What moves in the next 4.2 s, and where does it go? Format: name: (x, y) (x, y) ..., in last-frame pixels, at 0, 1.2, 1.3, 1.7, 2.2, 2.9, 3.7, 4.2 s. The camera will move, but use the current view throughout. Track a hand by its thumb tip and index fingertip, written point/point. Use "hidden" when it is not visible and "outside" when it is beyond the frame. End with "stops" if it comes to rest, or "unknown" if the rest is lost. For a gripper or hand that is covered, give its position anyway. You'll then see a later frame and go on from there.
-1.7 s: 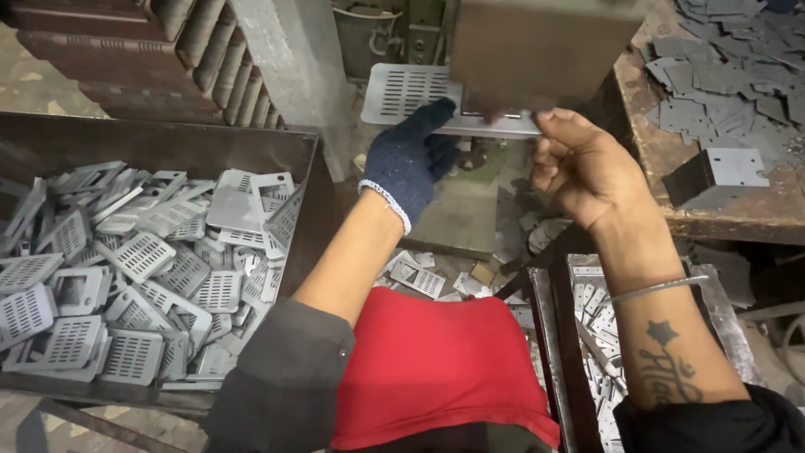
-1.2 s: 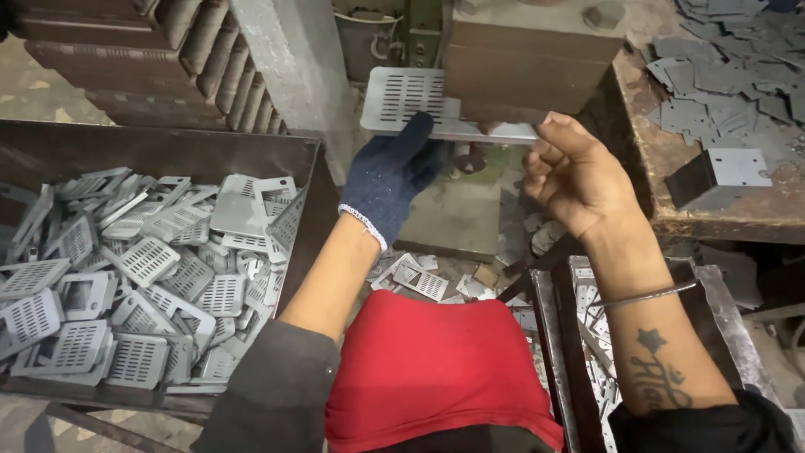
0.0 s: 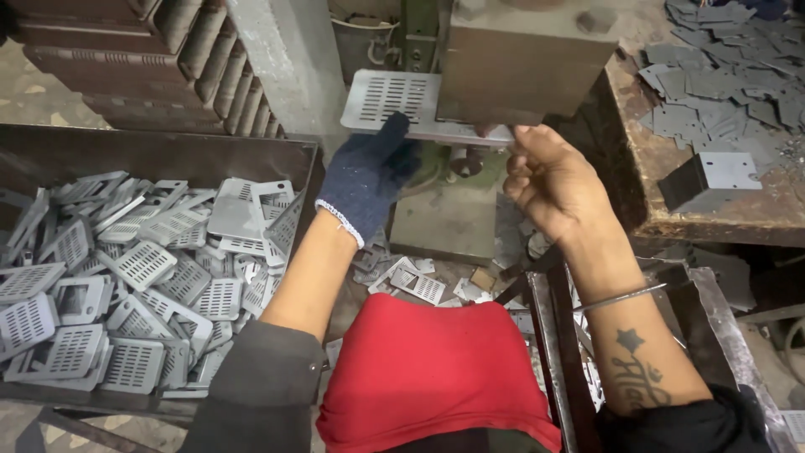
slotted metal panel with window: (430, 111) (388, 385) (384, 381) (449, 236) (475, 220) (480, 217) (481, 217) (505, 212)
small square metal cover plate: (729, 170) (732, 160) (731, 154) (459, 244) (469, 244) (470, 249) (470, 249) (494, 243)
left hand: (391, 121)/(400, 129) (361, 401)/(371, 385) (351, 404)/(359, 390) (410, 303)/(416, 282) (434, 253)/(450, 243) (438, 254)/(445, 238) (436, 255)/(445, 241) (457, 247)/(468, 234)
right hand: (526, 127)/(530, 132) (707, 183)/(768, 176) (705, 182)/(761, 173) (473, 271)/(502, 217) (491, 246)/(524, 199) (505, 232)/(510, 213) (505, 234)/(510, 216) (531, 226)/(538, 209)

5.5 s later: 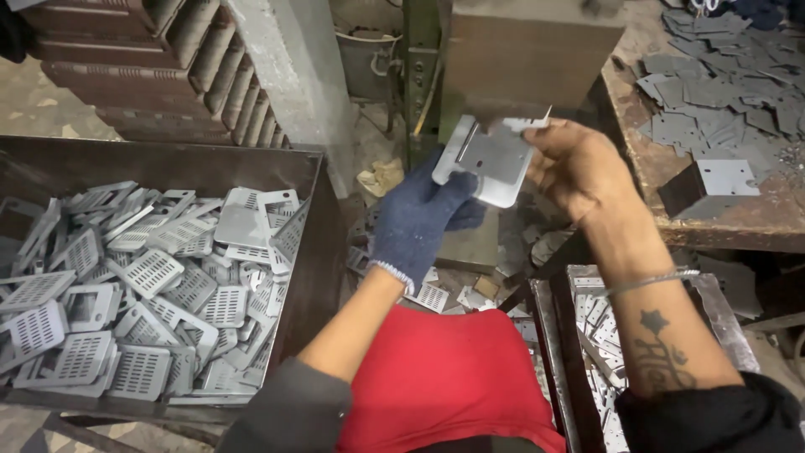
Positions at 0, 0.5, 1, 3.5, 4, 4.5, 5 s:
slotted metal panel with window: hidden hidden hidden (190, 212) (333, 237) (334, 218) (335, 287)
left hand: (466, 181)/(467, 167) (469, 172)/(463, 143) (476, 161)/(461, 133) (149, 250)/(137, 233) (264, 258)/(287, 259) (337, 260)/(333, 241) (325, 303)/(337, 280)
right hand: (534, 134)/(532, 127) (543, 132)/(539, 120) (552, 113)/(545, 109) (447, 332)/(445, 296) (358, 253)/(336, 240) (361, 260)/(339, 235) (618, 324)/(622, 306)

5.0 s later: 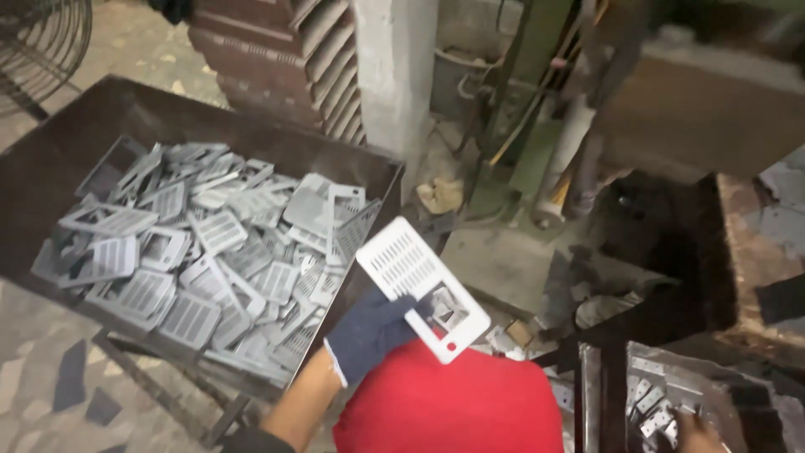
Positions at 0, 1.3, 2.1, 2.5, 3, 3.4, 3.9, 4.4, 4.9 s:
slotted metal panel with window: (421, 288) (453, 370) (456, 372) (469, 298) (533, 222) (550, 202) (578, 163) (574, 166) (576, 170)
small metal hinge: hidden (542, 379) (457, 406) (490, 358) (565, 251) (581, 231) (606, 187) hidden hidden
left hand: (411, 301)/(422, 281) (441, 385)/(451, 376) (447, 397)/(455, 386) (462, 324)/(468, 315) (512, 246)/(522, 242) (525, 224)/(536, 224) (559, 172)/(558, 172) (559, 171)/(559, 174) (530, 193)/(534, 155)
right hand: (688, 410)/(698, 392) (552, 391)/(555, 387) (467, 421)/(465, 421) (519, 356)/(542, 341) (611, 287)/(600, 277) (631, 265)/(624, 260) (656, 207)/(657, 211) (657, 207)/(657, 210) (663, 213)/(667, 216)

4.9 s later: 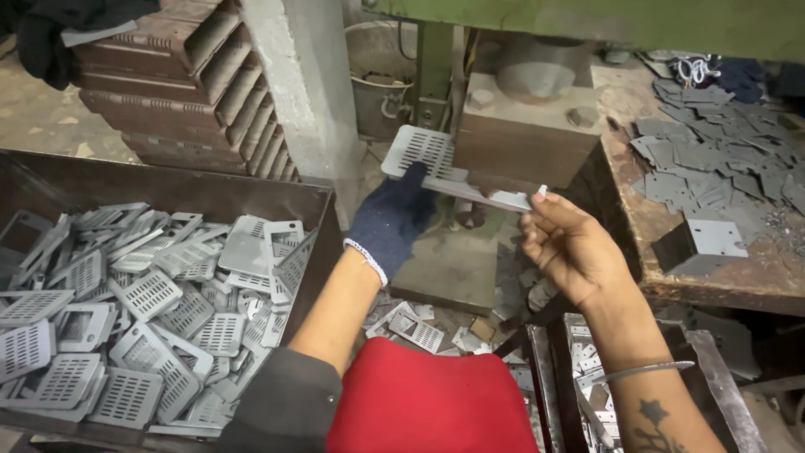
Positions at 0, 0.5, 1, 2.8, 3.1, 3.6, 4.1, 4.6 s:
slotted metal panel with window: (460, 174) (472, 177) (454, 166) (403, 372) (467, 284) (498, 275) (500, 263) (501, 265)
small square metal cover plate: (717, 238) (717, 238) (717, 238) (539, 276) (475, 306) (496, 303) (494, 292) (494, 294)
left hand: (428, 202)/(423, 167) (439, 207)/(441, 181) (405, 169)/(409, 163) (358, 414)/(370, 394) (434, 331)/(436, 298) (462, 308)/(470, 286) (462, 292)/(468, 278) (465, 295)/(470, 282)
right hand: (539, 199)/(542, 201) (559, 203)/(554, 201) (535, 197)/(531, 198) (537, 309)/(561, 260) (478, 348)/(495, 285) (525, 295)/(519, 280) (525, 279)/(524, 272) (528, 282)/(524, 275)

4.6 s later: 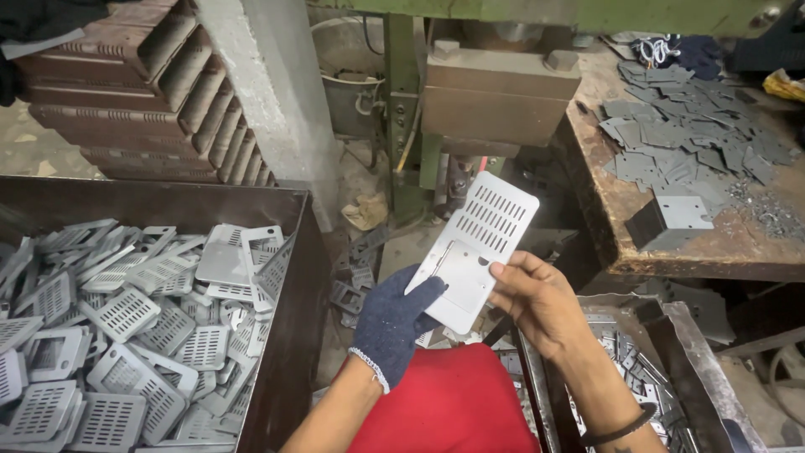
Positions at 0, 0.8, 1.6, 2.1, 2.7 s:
slotted metal panel with window: (473, 252) (488, 251) (473, 191) stops
small square metal cover plate: (462, 279) (476, 278) (472, 200) (471, 204) (476, 195)
left hand: (437, 283)/(443, 270) (448, 280)/(452, 266) (441, 206)/(443, 199) (440, 228)/(443, 202) (448, 212)/(448, 189)
right hand: (500, 266)/(496, 260) (512, 269)/(508, 263) (509, 188)/(503, 182) (508, 189)/(505, 184) (515, 175)/(509, 167)

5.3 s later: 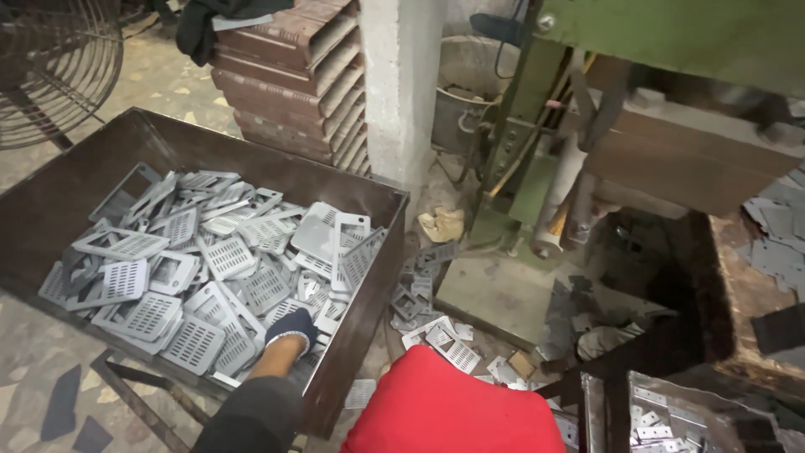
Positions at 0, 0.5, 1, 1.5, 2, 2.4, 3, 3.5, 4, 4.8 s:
slotted metal panel with window: (292, 315) (278, 258) (367, 275) (434, 418) (449, 404) (452, 414) (454, 390) (478, 272) (496, 262) (568, 196)
small metal hinge: hidden hidden hidden hidden (618, 410) (458, 432) (469, 426) (499, 302) (522, 295) (598, 216)
left hand: (313, 326)/(304, 320) (291, 263)/(274, 256) (320, 244)/(336, 234) (427, 412)/(434, 406) (435, 407)/(447, 391) (443, 429)/(453, 408) (441, 401)/(451, 387) (463, 294)/(469, 285) (472, 285)/(483, 286) (552, 211)/(550, 208)

